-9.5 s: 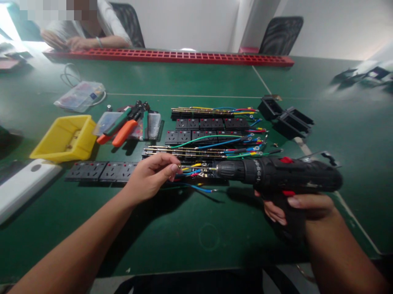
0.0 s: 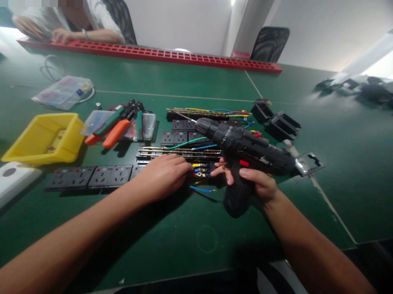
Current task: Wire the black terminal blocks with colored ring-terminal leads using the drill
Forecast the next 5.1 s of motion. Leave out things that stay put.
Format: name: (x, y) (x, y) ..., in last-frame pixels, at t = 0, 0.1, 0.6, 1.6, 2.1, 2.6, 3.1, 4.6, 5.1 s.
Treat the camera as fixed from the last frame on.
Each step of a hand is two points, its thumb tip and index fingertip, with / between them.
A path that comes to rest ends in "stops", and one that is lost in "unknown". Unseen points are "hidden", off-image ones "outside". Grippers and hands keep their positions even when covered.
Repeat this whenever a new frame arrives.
black cordless drill: (247, 153) (246, 152) (296, 147) (311, 147) (309, 153) (292, 161) (289, 165) (288, 163) (295, 156)
black socket strip with terminal block and colored leads: (135, 176) (135, 175) (140, 175) (144, 179) stops
small brass screw: hidden hidden hidden hidden hidden (194, 151) (187, 149) hidden hidden
left hand: (186, 175)/(191, 172) (185, 175)/(192, 171) (193, 177)/(200, 173) (262, 186)/(258, 185) (230, 193)/(229, 192) (198, 151)/(193, 152) (189, 152)/(186, 148) (186, 129)/(186, 128) (191, 163)/(198, 159)
right hand: (240, 172)/(221, 161) (239, 172)/(221, 162) (297, 169)/(265, 156) (324, 173)/(284, 158) (317, 179)/(278, 164) (303, 183)/(264, 172) (302, 188)/(262, 177) (295, 183)/(260, 173) (302, 176)/(268, 167)

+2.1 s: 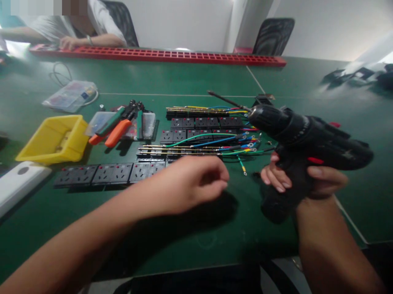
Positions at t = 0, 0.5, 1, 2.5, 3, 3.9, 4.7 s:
black cordless drill: (307, 145) (290, 155) (287, 159) (286, 157) (294, 149) (293, 153) (292, 156)
left hand: (224, 187)/(223, 186) (192, 146)/(189, 148) (184, 148)/(182, 144) (181, 125)/(182, 125) (188, 160)/(197, 156) (190, 160)/(192, 158) (189, 164)/(188, 162)
right hand: (316, 172)/(274, 158) (301, 177)/(261, 166) (300, 182)/(260, 172) (294, 178)/(257, 168) (301, 170)/(266, 162) (298, 172)/(266, 164) (297, 176)/(264, 166)

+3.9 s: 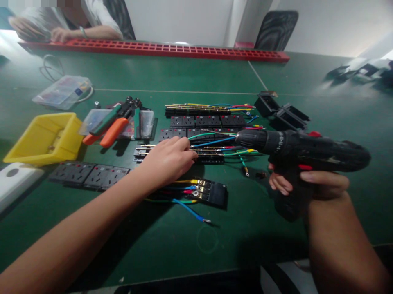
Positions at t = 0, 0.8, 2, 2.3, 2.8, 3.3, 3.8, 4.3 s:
black cordless drill: (302, 155) (300, 158) (295, 166) (295, 166) (308, 159) (302, 158) (256, 160) (249, 161)
small brass screw: hidden hidden (191, 152) (187, 151) (202, 134) (199, 135) (161, 128) (159, 133)
left hand: (191, 161)/(193, 158) (190, 165)/(189, 163) (193, 155)/(188, 158) (188, 147)/(189, 144) (189, 196)/(203, 181) (190, 183)/(196, 166) (184, 180)/(188, 177) (185, 181)/(190, 176)
right hand: (307, 176)/(271, 166) (306, 180)/(269, 168) (300, 187)/(268, 175) (302, 186)/(269, 177) (313, 179)/(277, 169) (306, 180)/(269, 168) (257, 182)/(230, 173) (250, 184)/(226, 175)

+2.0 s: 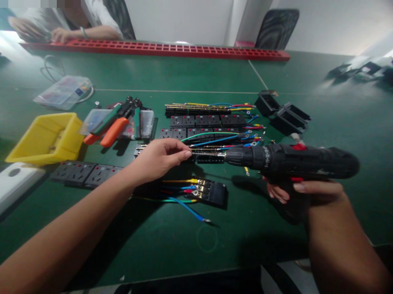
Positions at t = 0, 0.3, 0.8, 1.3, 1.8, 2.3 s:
black cordless drill: (295, 166) (295, 165) (308, 158) (302, 157) (256, 160) (248, 161)
small brass screw: (191, 152) (187, 151) (202, 134) (199, 135) (161, 128) (159, 133)
left hand: (193, 155)/(188, 157) (188, 146)/(189, 143) (189, 195)/(203, 180) (190, 183)/(196, 166) (184, 180)/(188, 176) (185, 181)/(190, 176)
right hand: (300, 187)/(268, 175) (302, 186)/(269, 177) (313, 179)/(277, 168) (306, 179)/(269, 168) (257, 181)/(230, 173) (250, 183)/(226, 175)

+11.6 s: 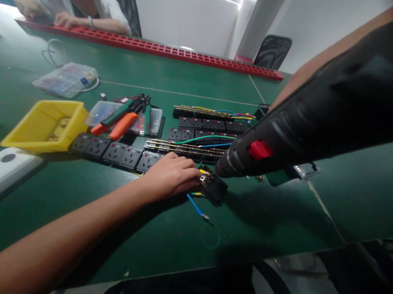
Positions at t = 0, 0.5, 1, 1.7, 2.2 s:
black cordless drill: hidden (316, 131) (264, 157) (264, 157) (315, 148)
black socket strip with terminal block and colored leads: (147, 163) (151, 165) (149, 172) stops
left hand: (197, 182)/(199, 176) (204, 184)/(196, 180) (198, 181)/(194, 179) (199, 177)/(197, 177) (256, 177)/(253, 179)

